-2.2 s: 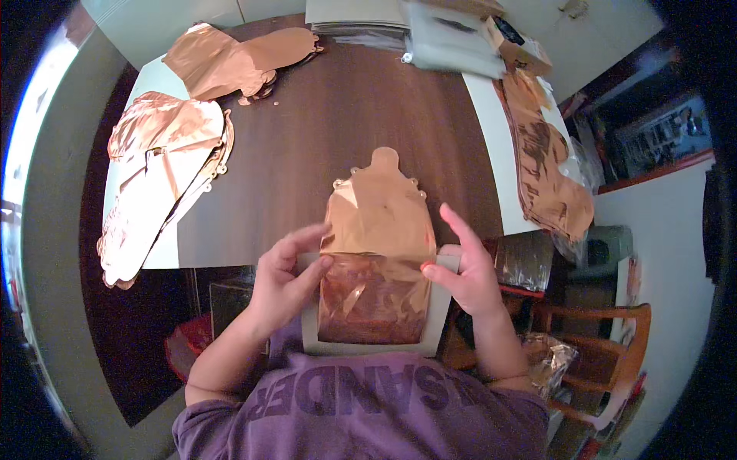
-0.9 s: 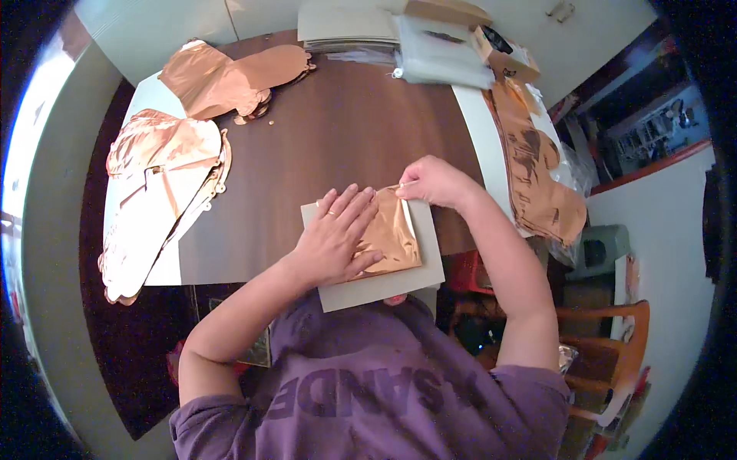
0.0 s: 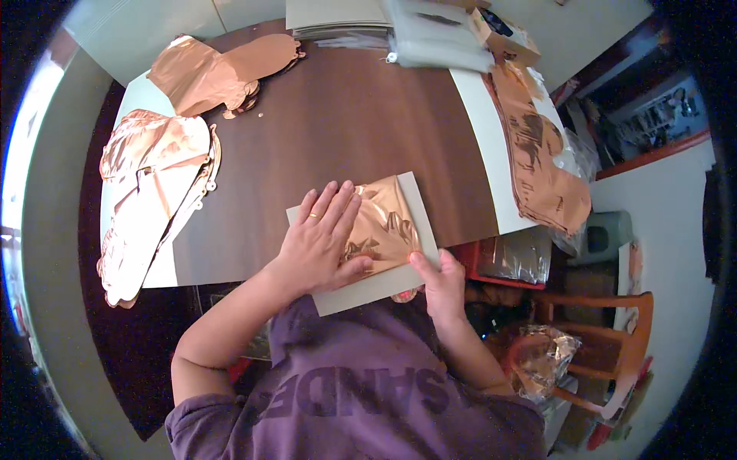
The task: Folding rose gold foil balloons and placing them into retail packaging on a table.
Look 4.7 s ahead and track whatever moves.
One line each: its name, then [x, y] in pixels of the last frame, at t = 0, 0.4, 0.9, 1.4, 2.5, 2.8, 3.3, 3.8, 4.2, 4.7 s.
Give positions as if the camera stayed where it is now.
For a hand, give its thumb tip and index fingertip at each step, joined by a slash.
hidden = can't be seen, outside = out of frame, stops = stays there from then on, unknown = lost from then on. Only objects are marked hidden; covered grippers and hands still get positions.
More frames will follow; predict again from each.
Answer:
rose gold foil balloon: [371, 227] [371, 211] [375, 185] [354, 214] [362, 228] [365, 229] [355, 206] [346, 207] [347, 215] [349, 216]
cardboard backing card: [363, 243] [367, 225] [359, 225] [359, 225] [463, 234] [486, 157] [345, 201] [336, 200] [336, 209] [338, 211]
small white ribbon coil: [391, 58] [391, 58] [391, 58] [391, 58] [391, 58] [391, 58] [391, 58] [391, 58] [391, 58] [386, 75]
left hand: [371, 260]/[355, 195] [375, 248]/[355, 181] [367, 247]/[354, 183] [350, 262]/[329, 188] [339, 281]/[343, 199] [338, 277]/[346, 201] [331, 256]/[330, 182] [330, 258]/[325, 205] [320, 267]/[324, 233] [319, 265]/[326, 233]
right hand: [413, 253]/[414, 254] [413, 238]/[431, 241] [338, 226]/[346, 173] [362, 221]/[382, 163] [506, 258]/[499, 254] [514, 204]/[509, 201] [412, 210]/[426, 207] [361, 174]/[348, 150] [368, 164]/[359, 151] [391, 79]/[395, 76]

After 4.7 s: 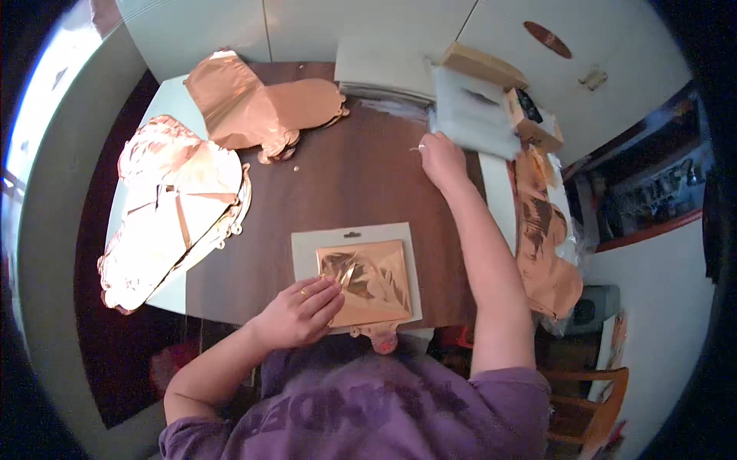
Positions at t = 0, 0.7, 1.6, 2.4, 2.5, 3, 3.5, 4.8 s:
left hand: [328, 321]/[340, 296] [322, 277]/[336, 259] [331, 306]/[339, 291] [346, 318]/[355, 256] [342, 316]/[355, 255] [349, 315]/[356, 256] [367, 317]/[358, 255] [358, 316]/[342, 259]
right hand: [422, 151]/[426, 147] [384, 327]/[394, 278] [418, 264]/[423, 241] [419, 249]/[411, 238] [416, 251]/[409, 241] [417, 256]/[406, 239] [384, 256]/[387, 218] [377, 270]/[385, 227]

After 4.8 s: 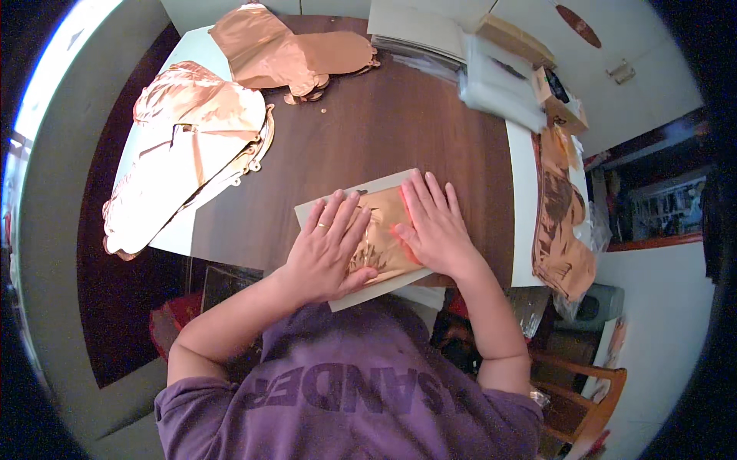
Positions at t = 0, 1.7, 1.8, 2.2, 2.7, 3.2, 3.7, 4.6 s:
rose gold foil balloon: [379, 236] [394, 228] [394, 228] [393, 231] [391, 231] [392, 228] [384, 228] [386, 231]
cardboard backing card: [371, 239] [388, 227] stops
left hand: [374, 270]/[363, 207] [358, 207]/[358, 179] [357, 207]/[359, 181] [355, 204]/[353, 181] [354, 197]/[348, 170] [402, 259]/[380, 197] [399, 262]/[380, 200] [392, 262]/[368, 200]
right hand: [397, 224]/[409, 180] [409, 214]/[419, 174] [409, 214]/[419, 174] [411, 214]/[421, 172] [409, 213]/[423, 171] [406, 215]/[424, 173] [384, 237]/[394, 185] [398, 233]/[415, 184]

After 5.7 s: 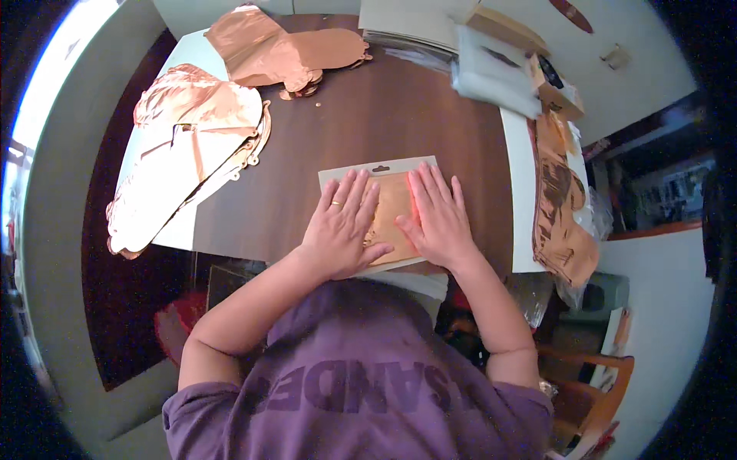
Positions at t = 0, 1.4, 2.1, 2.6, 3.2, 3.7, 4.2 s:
rose gold foil balloon: [388, 217] [465, 240] [527, 243] [426, 283] [413, 275] [412, 278] [418, 271]
cardboard backing card: [383, 214] [463, 236] [520, 234] [419, 280] [406, 277] [405, 279] [411, 270]
clear plastic packaging bag: hidden [488, 74] [517, 70] [408, 168] stops
left hand: [389, 246]/[371, 183] [477, 75]/[472, 66] [505, 65]/[501, 58] [388, 193]/[381, 178] [385, 194]/[381, 183] [390, 192]/[383, 187] [384, 201]/[382, 189]
right hand: [401, 219]/[416, 172] [476, 271]/[468, 264] [530, 274]/[536, 255] [451, 303]/[443, 283] [442, 284]/[434, 284] [443, 290]/[436, 289] [448, 286]/[438, 272]

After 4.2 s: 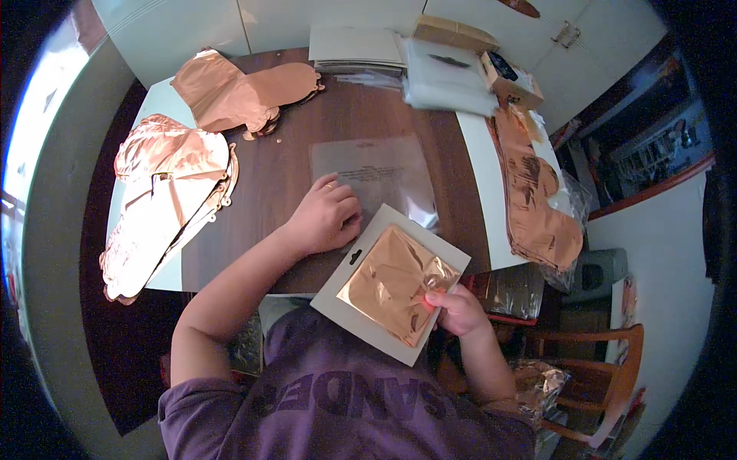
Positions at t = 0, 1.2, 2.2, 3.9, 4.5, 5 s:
rose gold foil balloon: [398, 285] [380, 272] [355, 331] [356, 268] [358, 245] [353, 240]
cardboard backing card: [391, 285] [377, 268] [354, 320] [351, 264] [354, 240] [349, 236]
clear plastic packaging bag: [373, 190] [344, 205] [356, 283] [351, 264] [354, 242] [350, 238]
left hand: [355, 223]/[351, 212] [365, 245]/[373, 230] [320, 312]/[325, 304] [343, 319]/[342, 263] [341, 295]/[351, 258] [338, 290]/[346, 255]
right hand: [430, 295]/[418, 283] [391, 295]/[384, 294] [442, 301]/[413, 281] [375, 320]/[364, 308] [376, 289]/[365, 295] [415, 286]/[413, 300]

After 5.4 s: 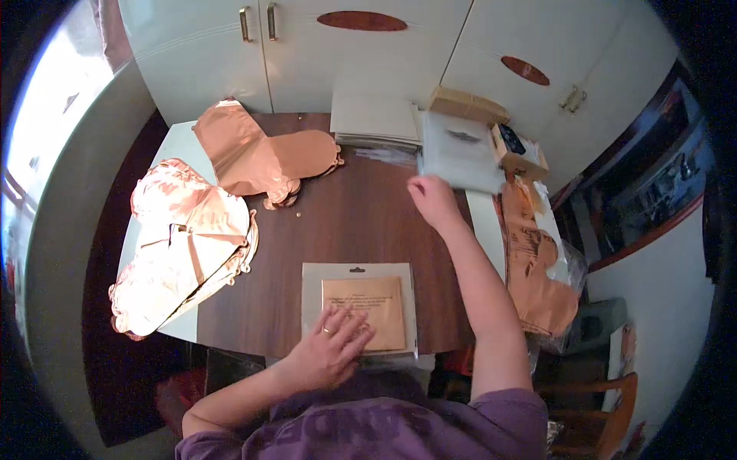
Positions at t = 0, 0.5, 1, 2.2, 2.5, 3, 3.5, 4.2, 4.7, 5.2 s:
thin clear straw: hidden [393, 233] [410, 362] [403, 327] [404, 318] [413, 318] [413, 318] [413, 318] [413, 318] hidden
left hand: [354, 364]/[367, 332] [365, 366]/[375, 339] [359, 351]/[361, 337] [357, 355]/[360, 346] [355, 353]/[359, 344] [357, 344]/[361, 336] [356, 344]/[359, 337] stops
right hand: [408, 188]/[410, 187] [408, 240]/[409, 234] [419, 375]/[418, 368] [407, 349]/[408, 335] [407, 343]/[410, 333] [412, 356]/[417, 351] [412, 359]/[417, 357] [413, 362]/[415, 359] [414, 355]/[418, 351] [397, 393]/[399, 389]

